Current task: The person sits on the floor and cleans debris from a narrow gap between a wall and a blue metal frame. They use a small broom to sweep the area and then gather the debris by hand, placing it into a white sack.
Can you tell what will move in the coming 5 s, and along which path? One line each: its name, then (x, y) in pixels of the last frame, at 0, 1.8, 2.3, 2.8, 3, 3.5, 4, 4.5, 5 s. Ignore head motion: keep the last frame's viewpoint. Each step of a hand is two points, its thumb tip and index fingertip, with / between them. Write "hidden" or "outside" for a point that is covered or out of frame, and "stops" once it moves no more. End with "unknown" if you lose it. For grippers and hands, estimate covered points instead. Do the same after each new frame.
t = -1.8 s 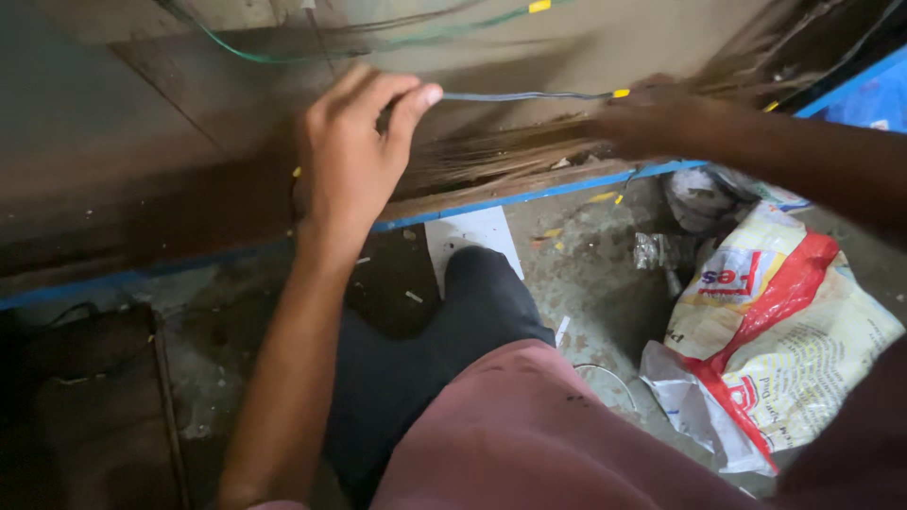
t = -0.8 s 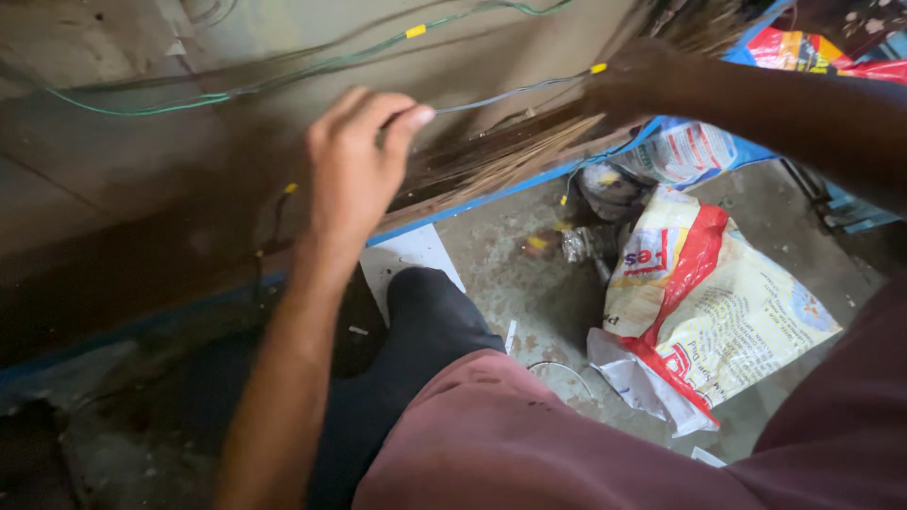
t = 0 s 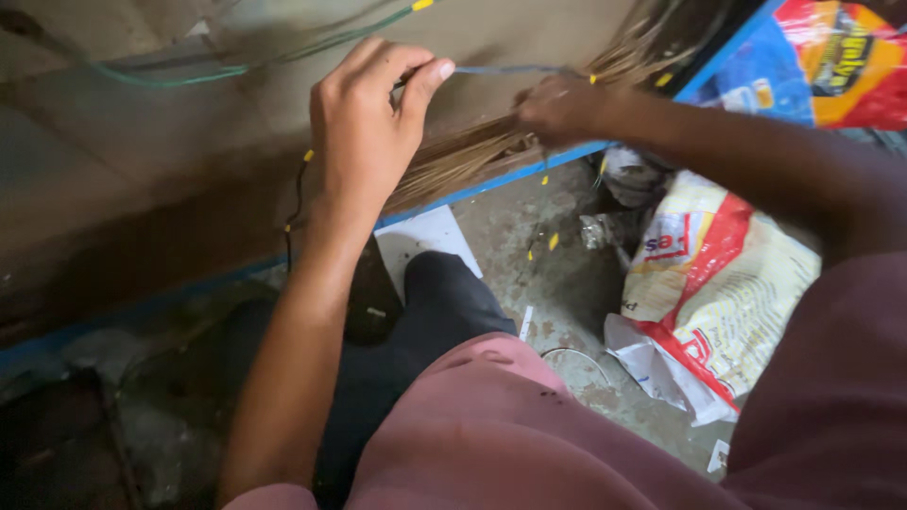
small straw broom: (510, 137) (420, 307) (196, 346) (358, 454) (476, 344) (613, 317) (638, 333) stops
dark wire with yellow tape: (422, 74) (320, 156) (321, 201) (321, 222) (289, 261) (337, 186) (433, 191) (434, 186) (335, 192)
left hand: (445, 66)/(425, 64) (231, 150)/(224, 150) unknown
right hand: (543, 136)/(528, 119) (451, 294)/(385, 301) (219, 336)/(195, 330) (383, 443)/(358, 432) (514, 348)/(493, 335) (641, 356)/(637, 353) (634, 285)/(648, 282) (687, 214)/(675, 227) (510, 145)/(507, 141)

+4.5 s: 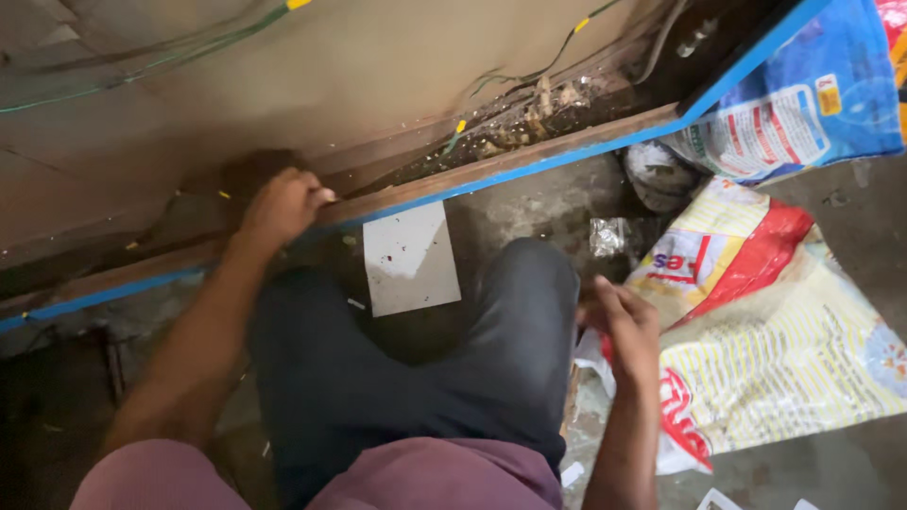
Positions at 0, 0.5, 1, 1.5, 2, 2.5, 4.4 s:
white sack with red and yellow print: (751, 326) (751, 326) (751, 326) (751, 326) (751, 326) (751, 326) (832, 347)
dark wire with yellow tape: (319, 195) (206, 182) (172, 168) (189, 171) (199, 175) (203, 169) hidden
left hand: (328, 193)/(316, 189) (209, 181)/(206, 188) (198, 179)/(205, 188) (208, 182)/(213, 190) stops
right hand: (604, 285)/(590, 297) (391, 165)/(395, 159) (339, 210)/(368, 193) (481, 181)/(534, 119) (471, 163)/(513, 113) (480, 125)/(487, 100) (904, 335)/outside

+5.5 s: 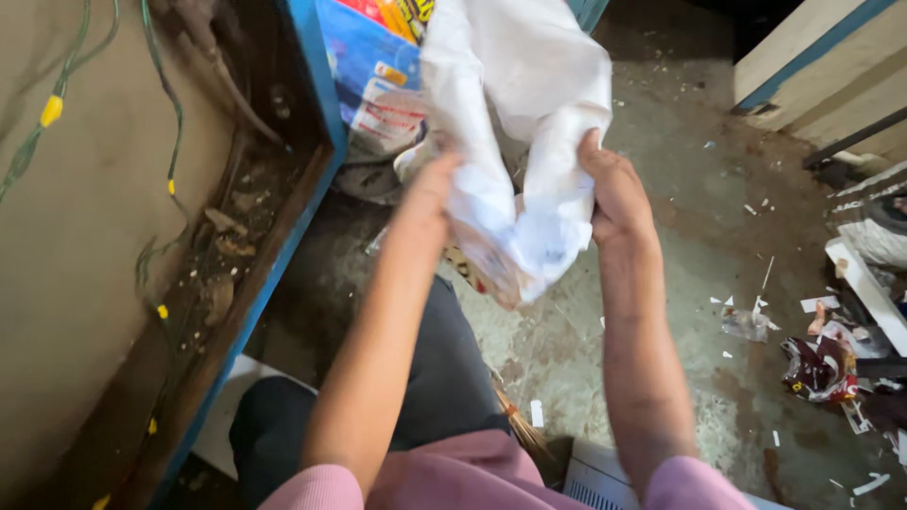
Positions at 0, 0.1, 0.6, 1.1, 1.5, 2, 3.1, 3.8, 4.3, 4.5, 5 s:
white sack with red and yellow print: (513, 149) (507, 150) (538, 193) (547, 192) (513, 187) (484, 188) (489, 215) (494, 227) (461, 213) (493, 210) (492, 237)
left hand: (450, 138)/(466, 150) (392, 138)/(418, 136) (465, 163)/(402, 118) (524, 152)/(525, 178) (392, 53)/(368, 68) (471, 172)/(455, 181) (513, 186)/(487, 172) (374, 98)/(364, 114) (462, 174)/(444, 185) (406, 176)/(413, 187) (484, 216)/(476, 138)
right hand: (598, 136)/(579, 138) (629, 134)/(609, 130) (692, 143)/(660, 141) (595, 215)/(585, 214) (659, 230)/(651, 228) (521, 202)/(521, 210) (582, 209)/(594, 211) (649, 211)/(652, 212) (524, 184)/(520, 202) (602, 168)/(576, 184) (558, 198)/(577, 188)

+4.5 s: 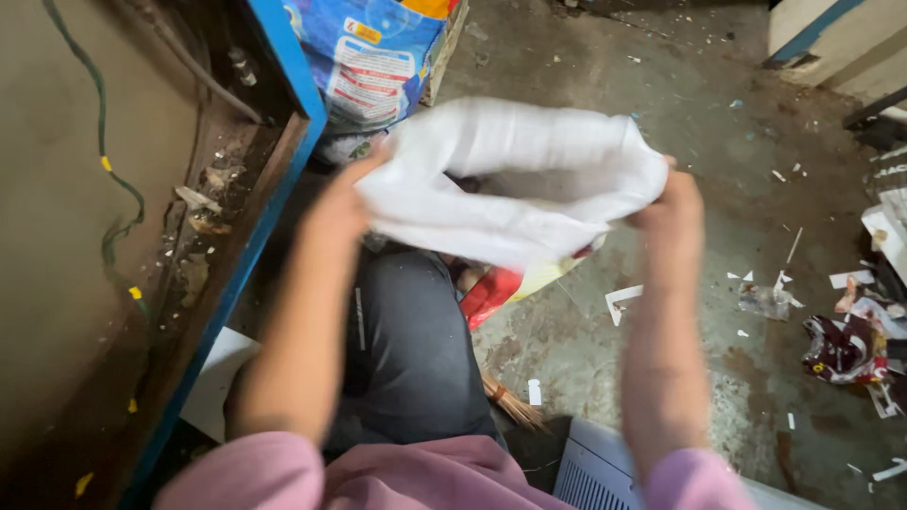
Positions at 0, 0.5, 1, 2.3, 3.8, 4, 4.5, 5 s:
white sack with red and yellow print: (510, 191) (509, 220) (549, 158) (472, 205) stops
dark wire with yellow tape: (132, 405) (132, 405) (132, 405) (132, 405) (52, 370) (43, 375) (40, 371) (39, 369)
left hand: (414, 162)/(422, 173) (495, 201)/(484, 118) (422, 12)/(401, 13) (217, 346)/(190, 333) (94, 389)/(77, 375) (92, 391)/(73, 379) (81, 383)/(67, 377) (83, 377)/(70, 375)
right hand: (623, 143)/(595, 161) (573, 179)/(594, 167) (688, 209)/(674, 198) (323, 404)/(325, 361) (97, 384)/(72, 347) (93, 378)/(96, 346) (122, 325)/(133, 297) (147, 276)/(149, 249)

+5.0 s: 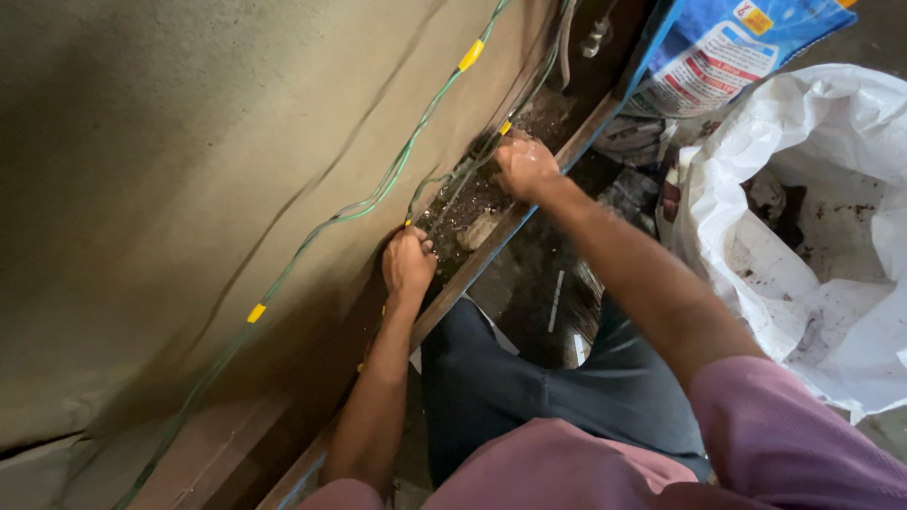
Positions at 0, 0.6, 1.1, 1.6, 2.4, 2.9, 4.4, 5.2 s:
dark wire with yellow tape: (408, 224) (413, 220) (408, 224) (401, 230) (388, 311) (398, 315) (384, 329) (384, 329)
pale flat debris shard: hidden (549, 126) (781, 149) hidden hidden hidden hidden hidden
tan debris chunk: (478, 229) (478, 229) (478, 229) (478, 229) (478, 229) (478, 229) hidden (547, 144)
left hand: (428, 243)/(422, 238) (431, 243)/(427, 236) (426, 243)/(424, 236) (425, 253)/(419, 244) (394, 308)/(385, 302) (398, 326)/(388, 317) (489, 214)/(474, 221) (480, 164)/(489, 159)
right hand: (497, 185)/(506, 163) (557, 122)/(558, 131) (866, 182)/(852, 185) (550, 242)/(550, 225) (439, 277)/(456, 267) (436, 301)/(456, 292) (486, 198)/(493, 189) (535, 128)/(518, 145)

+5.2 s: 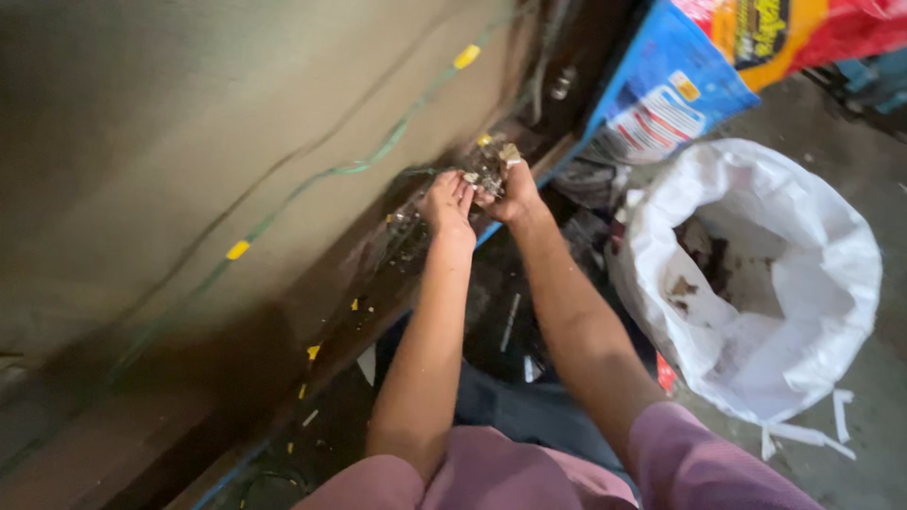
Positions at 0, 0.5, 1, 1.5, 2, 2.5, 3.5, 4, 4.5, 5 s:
dark wire with yellow tape: (354, 305) (354, 305) (403, 216) (340, 243) (346, 246) (349, 254) (408, 230) stops
tan debris chunk: (507, 156) (753, 158) (680, 279) (680, 279) (680, 279) (680, 279) (680, 279) (680, 279) hidden hidden
left hand: (447, 171)/(455, 168) (682, 166)/(688, 168) (433, 221)/(424, 212) (345, 250)/(334, 243) (347, 246)/(337, 248) (347, 246)/(339, 245) (489, 175)/(467, 165) (516, 146)/(497, 128) (551, 118)/(540, 97) (544, 117)/(555, 93)
right hand: (497, 144)/(482, 156) (732, 169)/(701, 169) (576, 217)/(577, 209) (358, 263)/(369, 261) (415, 197)/(429, 192) (384, 228)/(381, 207) (536, 204)/(518, 207) (537, 168)/(532, 167) (565, 123)/(558, 128) (573, 113)/(566, 117)

